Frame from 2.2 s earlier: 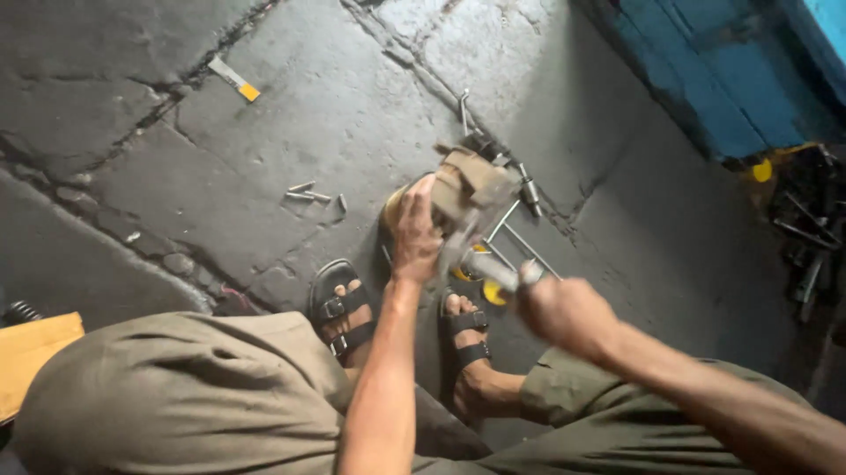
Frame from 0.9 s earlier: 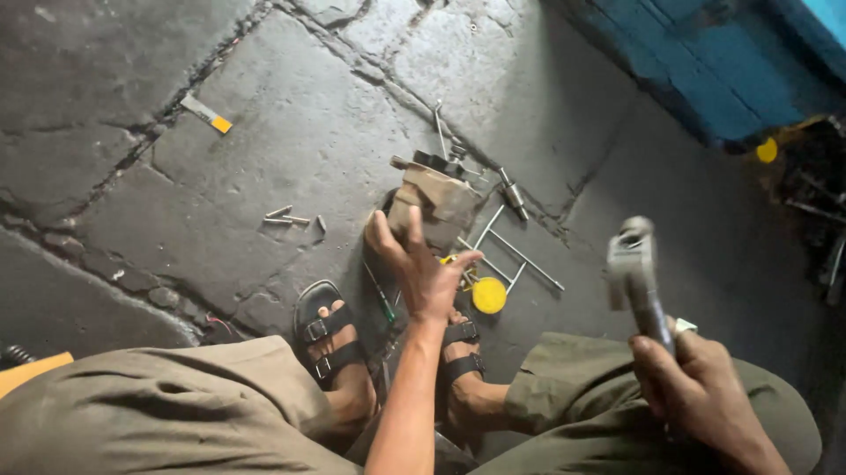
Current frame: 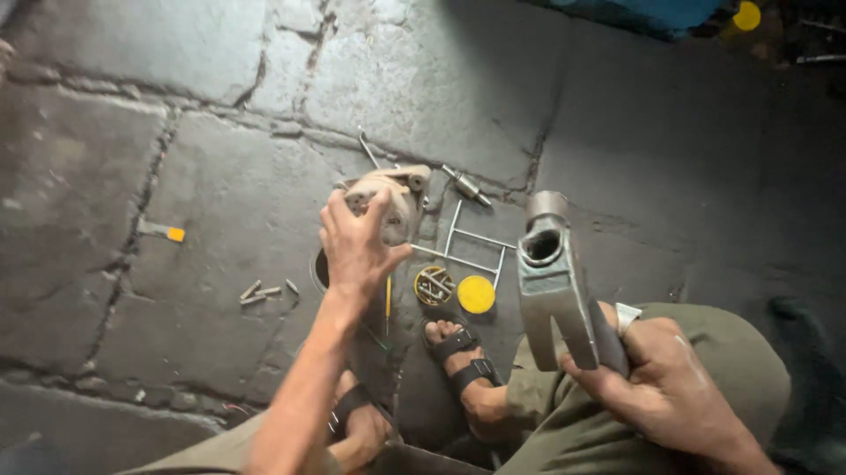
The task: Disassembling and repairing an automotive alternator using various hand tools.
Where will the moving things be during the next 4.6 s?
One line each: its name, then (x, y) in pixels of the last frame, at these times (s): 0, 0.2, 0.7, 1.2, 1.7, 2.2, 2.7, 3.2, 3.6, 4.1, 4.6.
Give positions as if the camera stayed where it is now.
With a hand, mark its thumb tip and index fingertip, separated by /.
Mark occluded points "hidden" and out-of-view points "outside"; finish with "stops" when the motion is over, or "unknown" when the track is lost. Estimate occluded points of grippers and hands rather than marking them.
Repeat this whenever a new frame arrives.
claw hammer: (575, 306) (568, 302) (581, 277) (585, 285) (585, 275) (431, 258) (450, 274) (415, 314) (404, 327) (423, 315) (448, 280)
metal alternator: (386, 205) (404, 223) (403, 234) (359, 252) (342, 246) (335, 258) (338, 264) (311, 272) (302, 286) (284, 301) (289, 291)
left hand: (408, 248)/(384, 185) (415, 255)/(421, 189) (398, 285)/(425, 201) (352, 300)/(375, 226) (370, 290)/(319, 223) (322, 252)/(314, 210) (322, 239)/(322, 221) (287, 249)/(283, 233) (267, 256)/(264, 249) (246, 258)/(240, 250) (249, 259)/(247, 259)
right hand: (571, 362)/(581, 364) (554, 366)/(556, 368) (569, 334)/(561, 333) (574, 346)/(588, 347) (573, 325)/(583, 327) (402, 264)/(404, 247) (419, 277)/(420, 271) (411, 306)/(401, 318) (405, 299)/(402, 320) (415, 293)/(403, 333) (437, 296)/(409, 326)

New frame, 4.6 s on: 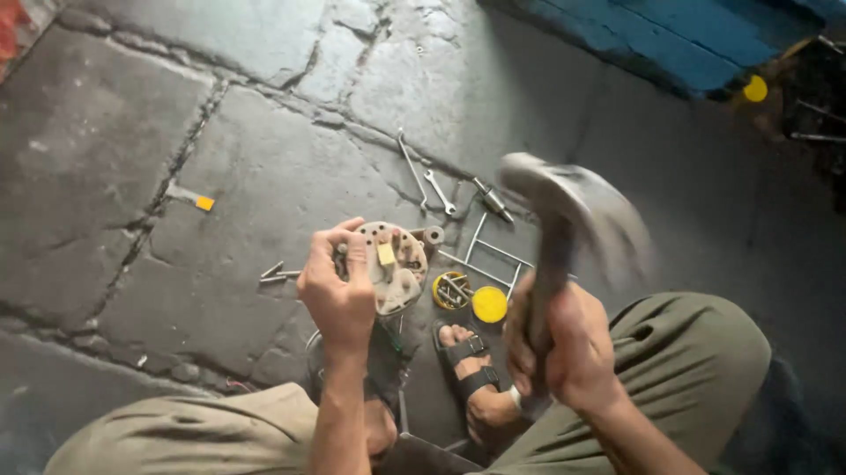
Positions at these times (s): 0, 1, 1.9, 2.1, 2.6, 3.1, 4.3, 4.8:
claw hammer: (550, 270) (477, 291) (477, 291) (520, 273) (531, 303) (552, 299) (566, 304) (563, 306)
metal alternator: (386, 268) (404, 252) (403, 257) (388, 261) (398, 257) (401, 249) (403, 243) (393, 242)
left hand: (357, 234)/(354, 234) (385, 230)/(377, 229) (397, 229)/(383, 231) (379, 234)/(369, 237) (387, 229)/(381, 231) (372, 225)/(367, 222) (381, 207)/(374, 198) (376, 191)/(361, 198)
right hand: (542, 283)/(505, 310) (489, 268)/(478, 308) (487, 256)/(472, 298) (528, 242)/(506, 291) (539, 269)/(520, 318) (564, 272)/(540, 316) (581, 277)/(549, 320) (578, 279)/(548, 324)

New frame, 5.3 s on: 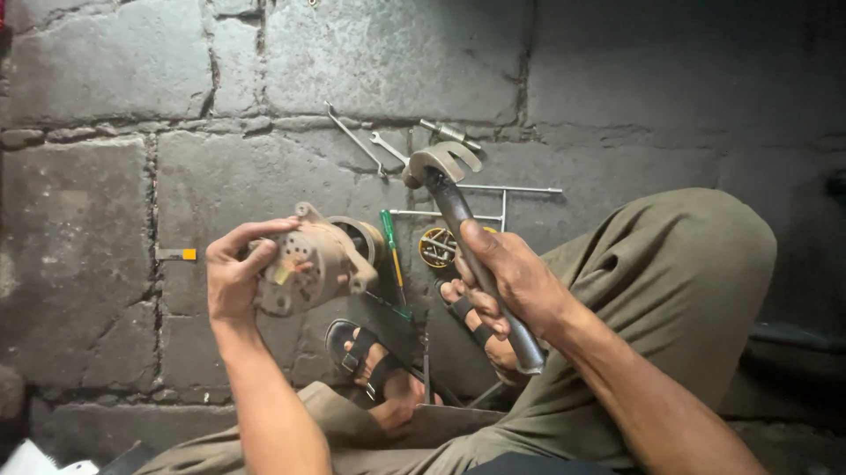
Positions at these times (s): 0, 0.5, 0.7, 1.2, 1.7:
metal alternator: (307, 267) (314, 266) (321, 264) (325, 262) (331, 258)
left hand: (275, 243)/(278, 224) (307, 250)/(311, 215) (313, 236)/(277, 211) (349, 271)/(278, 231) (349, 284)/(297, 219)

